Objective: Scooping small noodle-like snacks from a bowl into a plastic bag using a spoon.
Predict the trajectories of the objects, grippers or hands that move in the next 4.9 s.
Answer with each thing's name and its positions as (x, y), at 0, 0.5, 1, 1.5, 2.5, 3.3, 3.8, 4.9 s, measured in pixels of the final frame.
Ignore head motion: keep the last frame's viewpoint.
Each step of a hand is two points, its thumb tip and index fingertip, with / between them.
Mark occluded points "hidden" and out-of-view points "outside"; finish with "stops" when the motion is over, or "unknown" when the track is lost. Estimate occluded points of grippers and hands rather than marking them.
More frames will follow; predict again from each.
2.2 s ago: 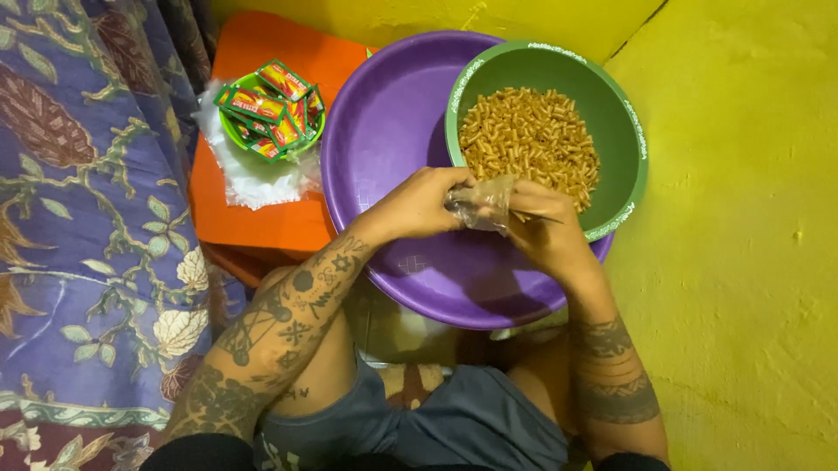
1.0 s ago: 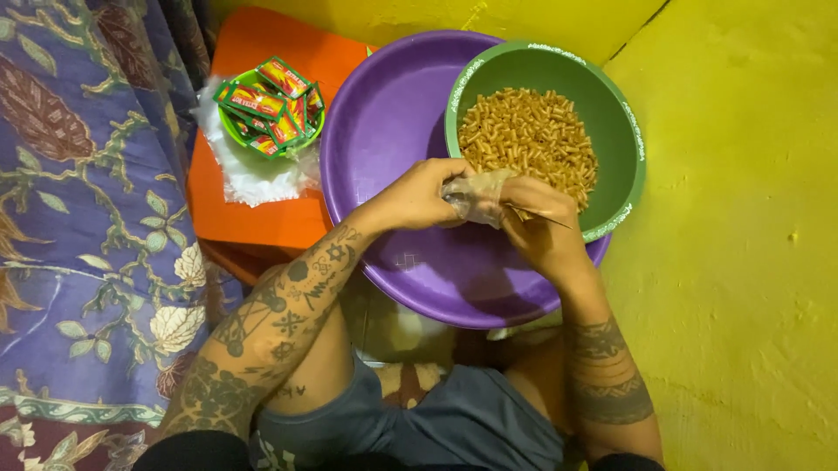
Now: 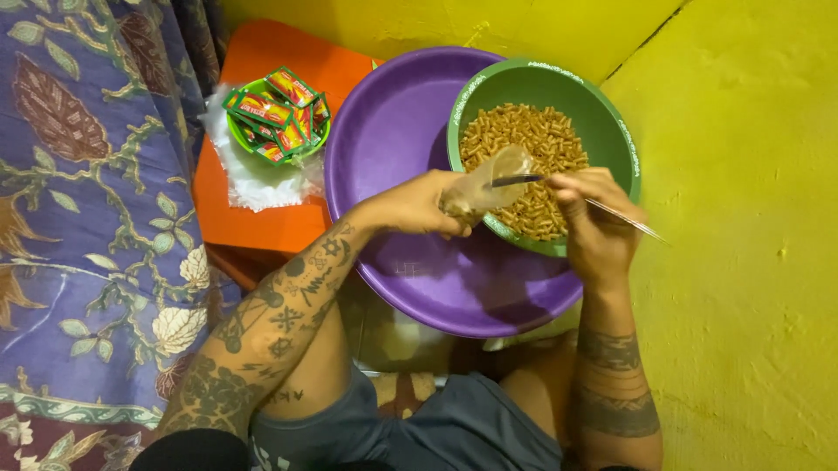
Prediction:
small clear plastic bag: (484, 187) (419, 94) (422, 100) (428, 108) (441, 116) (454, 132) (428, 115) (450, 137)
metal spoon: (566, 194) (569, 175) (626, 164) (568, 167) (574, 167) (578, 163) (570, 172) (589, 154)
left hand: (460, 234)/(481, 195) (416, 145)/(406, 117) (419, 150)/(410, 127) (424, 156)/(417, 130) (430, 160)/(418, 141) (429, 171)/(423, 156) (425, 168)/(414, 147) (444, 180)/(429, 160)
right hand: (556, 189)/(551, 180) (552, 176)/(554, 180) (627, 163)/(624, 155) (566, 168)/(557, 160) (568, 172)/(563, 168) (572, 163)/(576, 160) (566, 169)/(564, 167) (584, 154)/(568, 152)

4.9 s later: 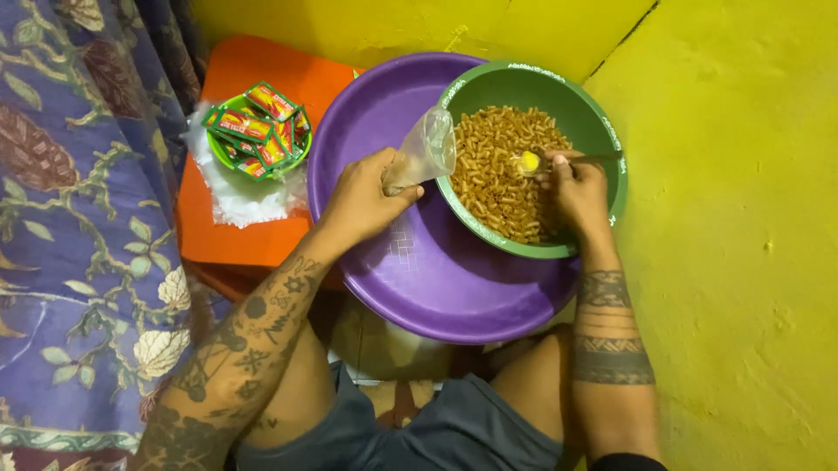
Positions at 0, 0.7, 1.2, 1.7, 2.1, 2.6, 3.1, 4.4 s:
small clear plastic bag: (423, 152) (444, 174) (446, 180) (447, 181) (442, 198) stops
metal spoon: (566, 160) (567, 166) (549, 179) (579, 166) (485, 199) (466, 222) (479, 229) (483, 226)
left hand: (419, 194)/(404, 175) (427, 206)/(417, 191) (424, 206)/(418, 195) (421, 210)/(418, 194) (425, 227)/(428, 191) (426, 220)/(431, 193) (428, 219)/(431, 198) (434, 223)/(430, 204)
right hand: (560, 160)/(545, 158) (560, 162)/(544, 162) (530, 180)/(519, 180) (574, 161)/(555, 165) (460, 198)/(459, 192) (449, 214)/(441, 213) (458, 214)/(448, 211) (452, 208)/(440, 214)

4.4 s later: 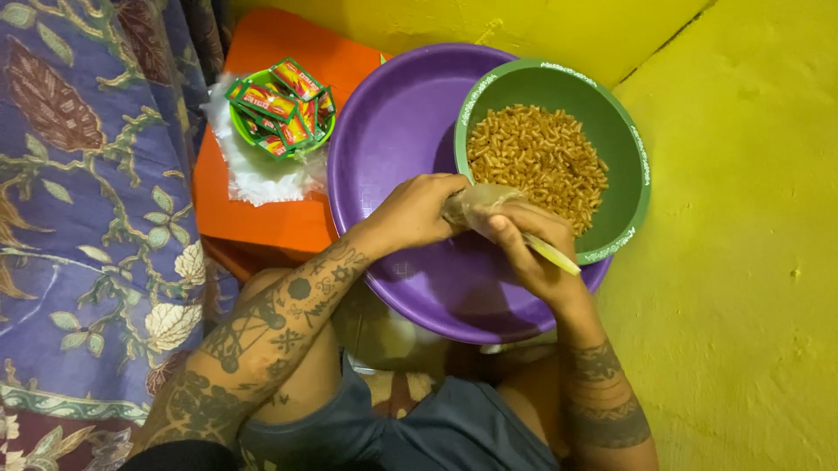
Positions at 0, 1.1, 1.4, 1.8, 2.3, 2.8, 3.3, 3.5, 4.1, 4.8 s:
right hand: (491, 214)/(476, 219) (499, 214)/(486, 217) (504, 215)/(489, 215) (488, 214)/(480, 213) (502, 211)/(505, 205) (500, 207)/(494, 202) (502, 206)/(497, 201) (478, 217)/(478, 213) (497, 208)/(492, 199) (479, 216)/(474, 208)

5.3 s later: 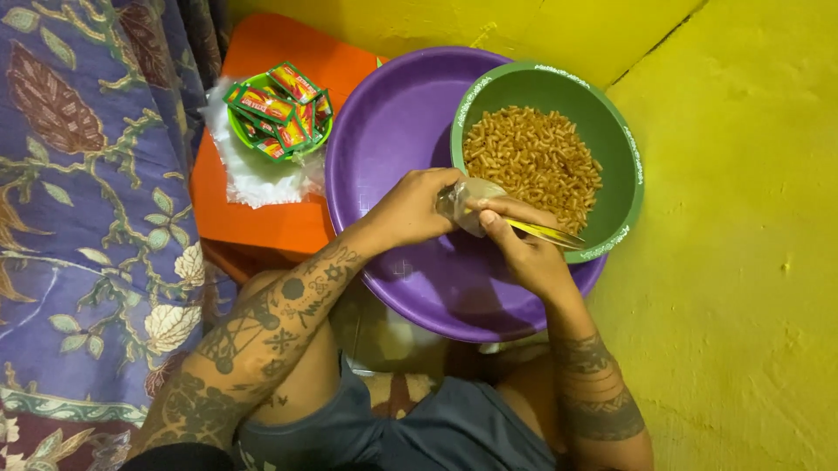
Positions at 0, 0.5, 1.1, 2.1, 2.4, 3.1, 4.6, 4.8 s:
small clear plastic bag: (467, 204) (461, 219) (464, 216) (460, 212) (458, 217) (475, 219) (468, 221) (466, 224)
metal spoon: (511, 222) (528, 218) (531, 214) (507, 221) (497, 223) (534, 221) (536, 222) (519, 226)
left hand: (463, 222)/(459, 205) (471, 259)/(470, 234) (481, 221)/(511, 213) (473, 191)/(463, 221) (469, 195)/(455, 226) (470, 267)/(471, 241) (454, 268)/(467, 236) (455, 266)/(471, 236)
right hand: (479, 215)/(473, 206) (486, 213)/(477, 207) (492, 207)/(485, 205) (472, 215)/(465, 206) (465, 220)/(460, 211) (498, 209)/(492, 215) (503, 218)/(491, 215) (487, 229)/(478, 223)

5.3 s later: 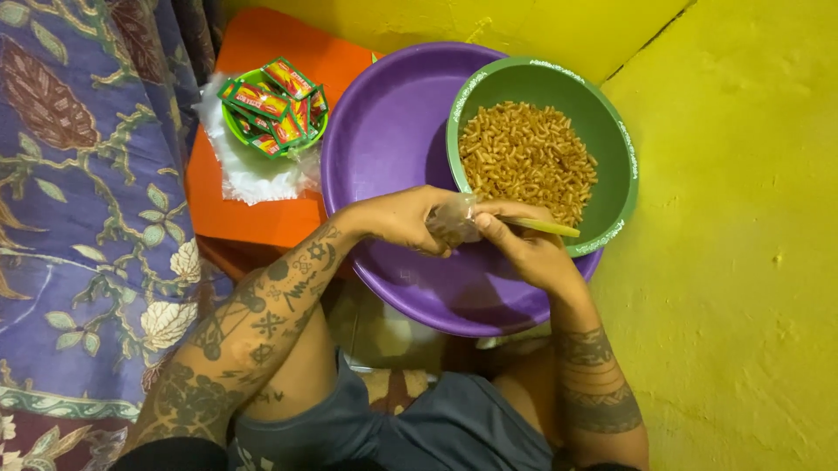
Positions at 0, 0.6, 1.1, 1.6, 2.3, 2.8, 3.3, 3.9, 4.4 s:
small clear plastic bag: (453, 221) (454, 221) (455, 216) (422, 159) (423, 162) (432, 167) (434, 169) (435, 171) (442, 187)
metal spoon: (511, 221) (512, 221) (533, 219) (587, 169) (588, 173) (602, 171) (588, 173) stops
left hand: (447, 259)/(459, 237) (447, 268)/(462, 238) (445, 261)/(459, 231) (431, 183)/(440, 154) (431, 185)/(432, 157) (440, 199)/(443, 168) (437, 199)/(441, 177) (438, 198)/(442, 175) (445, 214)/(446, 201)
right hand: (480, 218)/(467, 215) (479, 221)/(467, 218) (495, 210)/(479, 201) (589, 159)/(571, 154) (579, 164)/(567, 184) (598, 162)/(576, 171) (584, 168)/(563, 178) (580, 167)/(559, 178) (585, 159)/(561, 166)

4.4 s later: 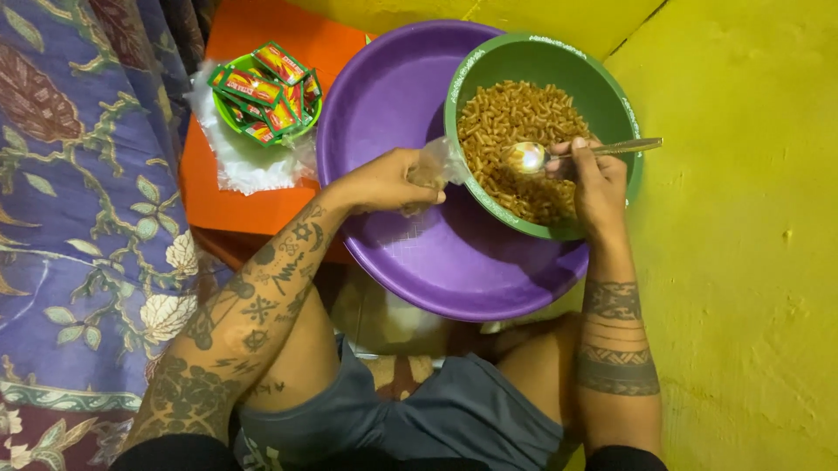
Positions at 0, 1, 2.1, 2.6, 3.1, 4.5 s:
small clear plastic bag: (435, 171) (441, 204) (434, 212) (436, 204) stops
metal spoon: (584, 152) (553, 168) (478, 208) (475, 203) (468, 202) (487, 202)
left hand: (439, 199)/(440, 185) (452, 223)/(447, 215) (453, 225)/(463, 218) (447, 177)/(455, 192) (452, 172)/(459, 200) (448, 161)/(453, 191)
right hand: (581, 140)/(557, 148) (538, 159)/(514, 170) (456, 210)/(446, 206) (456, 208)/(447, 198) (451, 207)/(439, 201) (459, 205)/(454, 198)

